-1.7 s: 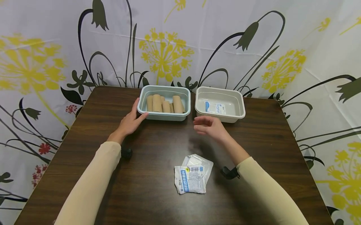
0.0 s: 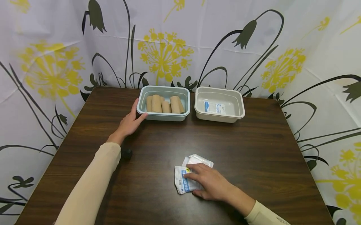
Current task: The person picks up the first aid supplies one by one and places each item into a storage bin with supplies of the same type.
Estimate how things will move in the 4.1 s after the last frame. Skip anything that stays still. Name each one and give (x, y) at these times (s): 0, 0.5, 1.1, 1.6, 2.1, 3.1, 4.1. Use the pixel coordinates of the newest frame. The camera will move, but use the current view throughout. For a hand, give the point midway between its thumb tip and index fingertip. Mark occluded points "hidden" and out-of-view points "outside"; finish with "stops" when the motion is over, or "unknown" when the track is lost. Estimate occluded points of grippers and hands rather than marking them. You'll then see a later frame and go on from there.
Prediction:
white gauze packet with blue and yellow label: (189, 179) (188, 178) (205, 142) (223, 108) (225, 102) (224, 109) (224, 109)
clear white gauze pad packet: (198, 161) (198, 161) (198, 161) (198, 161) (198, 161) (198, 161) (195, 172)
right hand: (181, 183) (181, 181) (198, 148) (213, 115) (216, 109) (221, 115) (189, 167)

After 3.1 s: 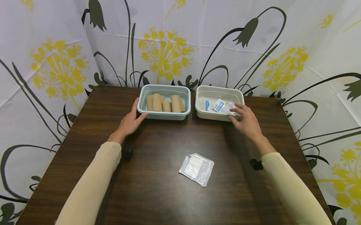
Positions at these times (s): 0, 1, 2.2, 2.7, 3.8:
clear white gauze pad packet: (197, 169) (197, 170) (195, 171) (199, 158) (217, 100)
right hand: (222, 114) (190, 166) (187, 172) (192, 161) (209, 104)

